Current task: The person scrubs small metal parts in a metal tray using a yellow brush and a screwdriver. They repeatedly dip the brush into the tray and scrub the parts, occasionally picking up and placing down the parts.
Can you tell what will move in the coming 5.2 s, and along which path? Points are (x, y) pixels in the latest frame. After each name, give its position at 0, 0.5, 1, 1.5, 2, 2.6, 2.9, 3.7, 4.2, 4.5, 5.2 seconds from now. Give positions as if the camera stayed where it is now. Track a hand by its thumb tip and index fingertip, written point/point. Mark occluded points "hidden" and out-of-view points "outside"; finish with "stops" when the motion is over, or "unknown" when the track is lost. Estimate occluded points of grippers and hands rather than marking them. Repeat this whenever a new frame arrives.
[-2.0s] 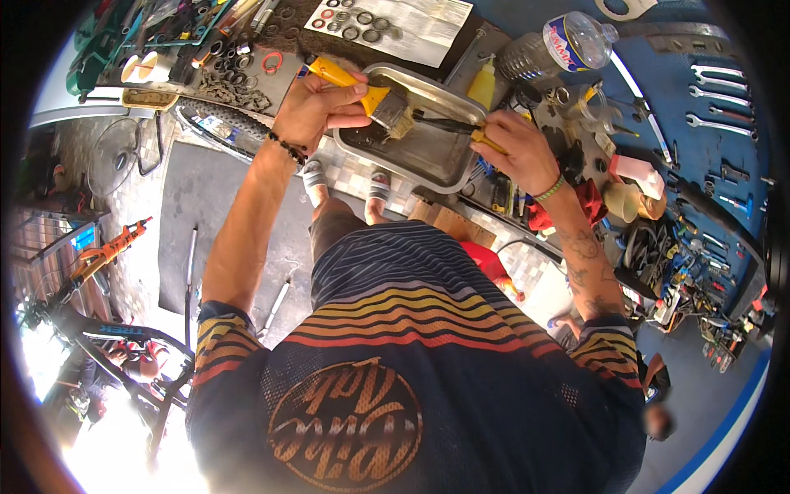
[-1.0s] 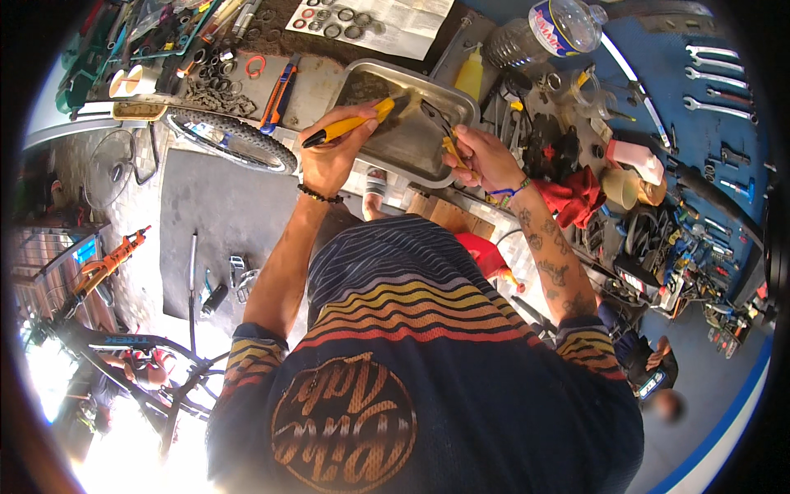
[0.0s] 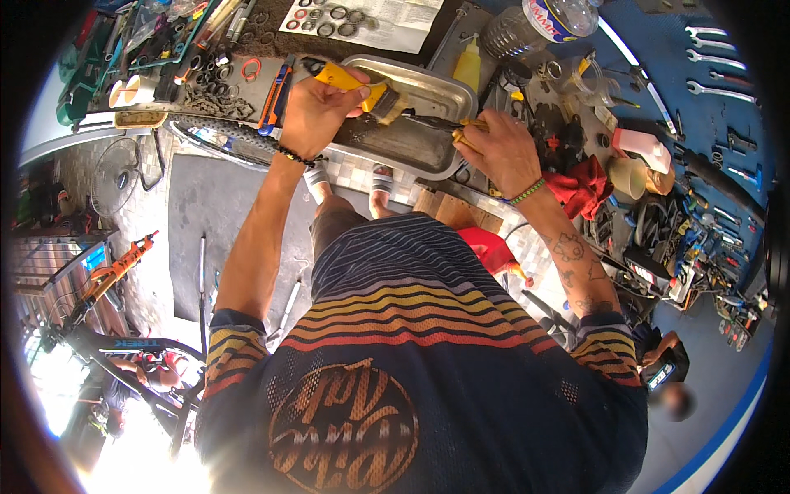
yellow-handled brush: (358, 89) (327, 117) (339, 132) (336, 127) (342, 128) (337, 128) (332, 130) (323, 106) (384, 102) (378, 98) (373, 99)
yellow-handled pliers: (458, 127) (443, 117) outside outside outside (327, 47) (325, 43) (450, 138) (421, 139) (415, 132) (412, 131)
small dark metal ring: (409, 114) (396, 102) outside (353, 3) (349, 2) (340, 0) stops
black metal ring: hidden hidden (266, 38) (266, 38) (266, 38) (266, 38) (268, 38) (384, 99) hidden hidden hidden
left hand: (362, 91)/(363, 81) (332, 115)/(330, 106) (344, 137)/(342, 127) (344, 133)/(343, 121) (349, 137)/(349, 125) (345, 133)/(347, 125) (339, 135)/(341, 127) (332, 111)/(334, 100) (388, 110)/(391, 101) (384, 102)/(383, 95) (378, 100)/(379, 94)
right hand: (462, 147)/(474, 139) (446, 129)/(457, 116) outside outside outside (315, 39)/(336, 50) (312, 38)/(333, 48) (440, 134)/(455, 148) (422, 145)/(431, 147) (416, 141)/(422, 149) (415, 145)/(420, 150)

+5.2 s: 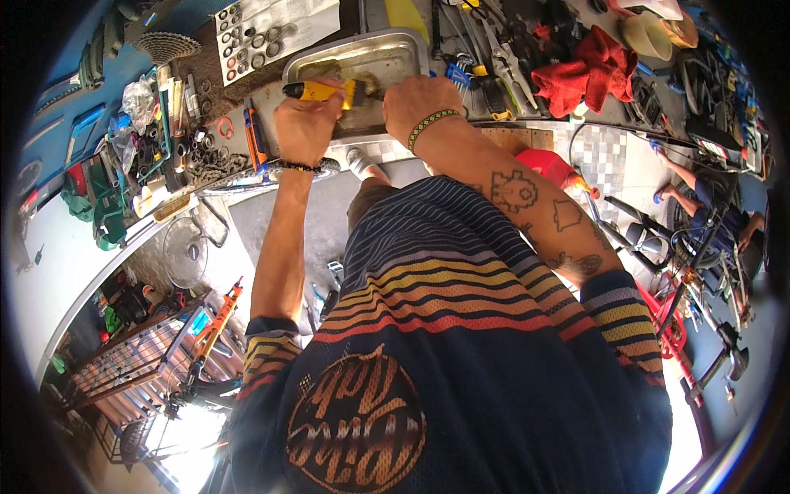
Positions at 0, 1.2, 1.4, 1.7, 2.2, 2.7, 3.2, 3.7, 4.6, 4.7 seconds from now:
yellow-handled brush: (328, 93) (328, 95) (327, 97) (321, 93) (319, 91) (314, 96) (311, 90) (307, 103) (315, 106) (315, 109)
yellow-handled pliers: (384, 98) (381, 97) (383, 98) (383, 97) (384, 95) (384, 95) (382, 80) (382, 104) (406, 108) (405, 97)
left hand: (333, 91)/(332, 84) (329, 94)/(326, 87) (333, 97)/(331, 89) (334, 94)/(331, 87) (334, 95)/(332, 90) (327, 98)/(323, 92) (320, 88)/(317, 85) (319, 93)/(316, 91) (328, 102)/(325, 100) (328, 105)/(325, 102)
right hand: (393, 109)/(405, 109) (397, 109)/(403, 108) (397, 109)/(403, 107) (396, 107)/(404, 109) (396, 108)/(404, 109) (388, 99)/(404, 101) (382, 77)/(403, 70) (383, 115)/(408, 115) (412, 106)/(439, 125) (417, 99)/(437, 115)

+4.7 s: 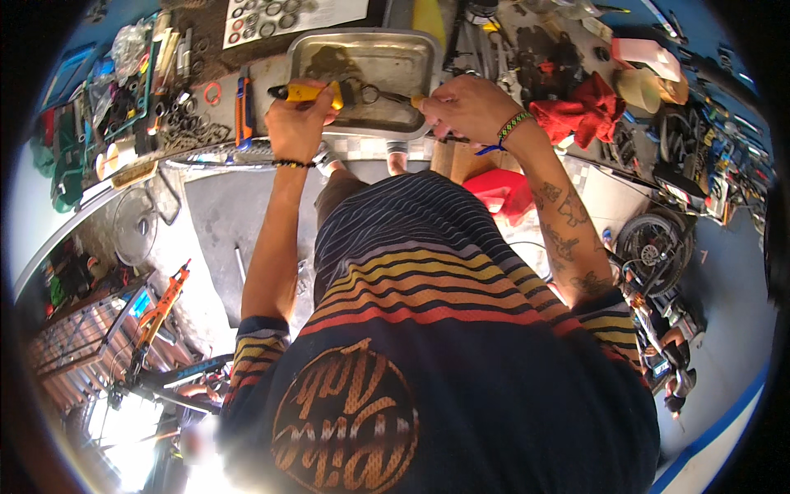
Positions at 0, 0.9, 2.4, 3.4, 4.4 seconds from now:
yellow-handled brush: (314, 94) (313, 99) (324, 79) (338, 74) (336, 83)
yellow-handled pliers: (416, 101) (515, 96) stops
yellow and black screwdriver: hidden hidden (423, 128) (399, 124) (398, 120)
left hand: (329, 92)/(326, 88) (328, 92)/(324, 89) (335, 82)/(331, 73) (346, 84)/(345, 75) (345, 87)/(343, 77)
right hand: (426, 105)/(437, 124) (479, 123)/(497, 99) (442, 161)/(432, 132) (402, 158)/(403, 148) (401, 163)/(399, 164)

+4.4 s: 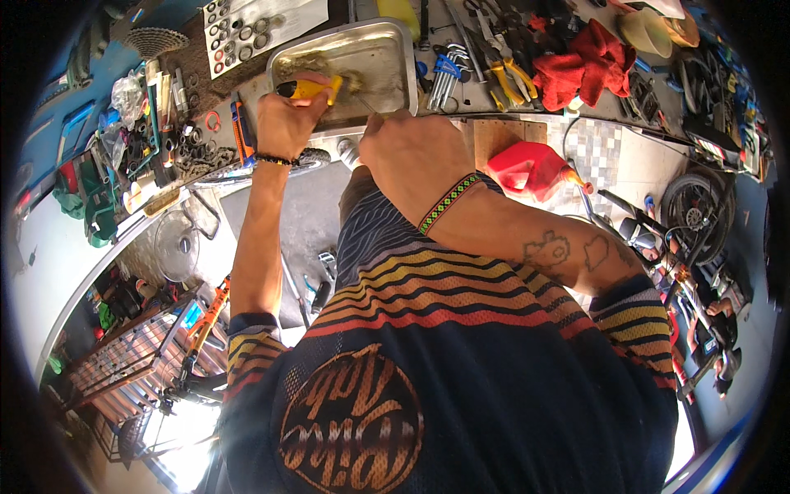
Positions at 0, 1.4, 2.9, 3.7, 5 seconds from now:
yellow-handled brush: (316, 89) (315, 86) (315, 85) (319, 105) (321, 71)
yellow and black screwdriver: (374, 114) (377, 110) (405, 100) (399, 97) (395, 96)
left hand: (326, 91)/(322, 82) (318, 86)/(318, 77) (330, 82)/(330, 77) (337, 100)/(332, 86) (337, 72)/(331, 68)
right hand: (384, 157)/(385, 158) (393, 149)/(400, 127) (413, 136)/(409, 104) (423, 118)/(409, 100) (416, 115)/(403, 106)

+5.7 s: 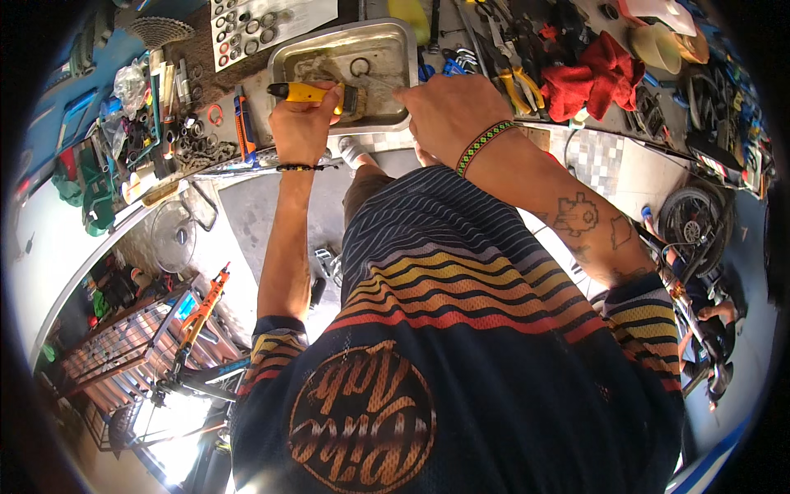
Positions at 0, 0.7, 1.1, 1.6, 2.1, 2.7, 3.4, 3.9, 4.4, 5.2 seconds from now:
yellow-handled brush: (318, 95) (312, 72) (301, 89) (293, 93) (294, 96) (259, 118) (291, 135) (276, 140) (177, 127) (318, 73)
yellow and black screwdriver: (400, 90) (401, 103) (413, 104) (418, 101) (410, 110) (375, 80) (332, 30) (237, 80) (244, 87) (431, 152)
black metal ring: (359, 67) (353, 85) (352, 86) (352, 86) (346, 85) (303, 50) (292, 27) stops
left hand: (331, 87)/(327, 85) (330, 78)/(326, 72) (317, 86)/(313, 81) (312, 89)/(307, 83) (310, 90)/(306, 83) (259, 115)/(257, 105) (302, 129)/(298, 118) (281, 134)/(282, 122) (178, 120)/(178, 115) (318, 72)/(324, 62)
right hand: (420, 126)/(410, 109) (421, 132)/(407, 108) (429, 125)/(413, 102) (441, 126)/(423, 104) (423, 126)/(406, 106) (384, 97)/(367, 74) (350, 42)/(332, 26) (243, 89)/(238, 73) (249, 95)/(246, 83) (426, 171)/(433, 141)

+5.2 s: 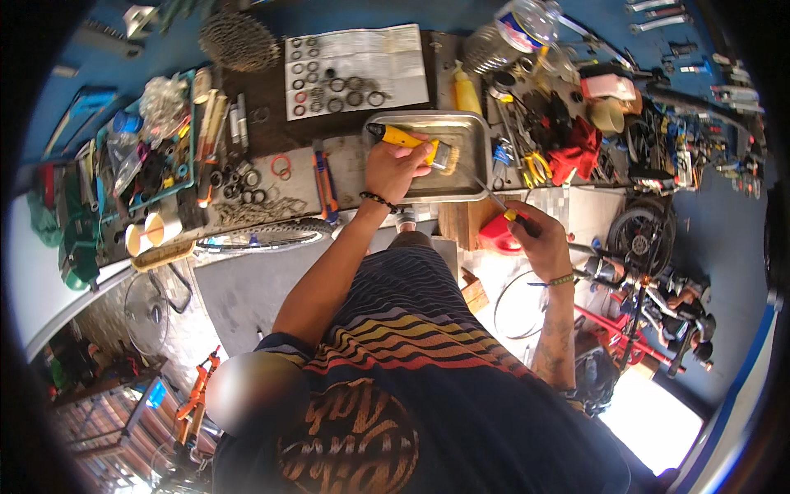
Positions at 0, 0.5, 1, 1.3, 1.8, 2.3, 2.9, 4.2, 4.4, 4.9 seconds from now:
yellow-handled brush: (415, 144) (412, 149) (399, 155) (389, 157) (419, 154) (408, 155) (407, 156) (403, 159) (405, 156) (391, 158)
yellow and black screwdriver: (507, 211) (489, 194) (510, 181) (480, 194) (471, 194) (474, 185) stops
dark metal spacer ring: hidden (443, 156) (429, 157) (428, 158) (428, 160) (426, 159) hidden (421, 161) stops
left hand: (419, 144)/(417, 136) (417, 152)/(409, 143) (415, 156)/(409, 148) (405, 157)/(398, 150) (426, 155)/(421, 147) (417, 158)/(415, 150) (416, 157)/(415, 148) (408, 158)/(405, 149) (411, 158)/(409, 148) (411, 162)/(405, 157)
right hand: (507, 224)/(506, 204) (495, 212)/(492, 191) (515, 202)/(513, 181) (489, 212)/(483, 191) (480, 217)/(470, 195) (483, 207)/(474, 190) (479, 203)/(467, 187) (479, 205)/(467, 190) (479, 213)/(469, 197) (478, 202)/(468, 187)

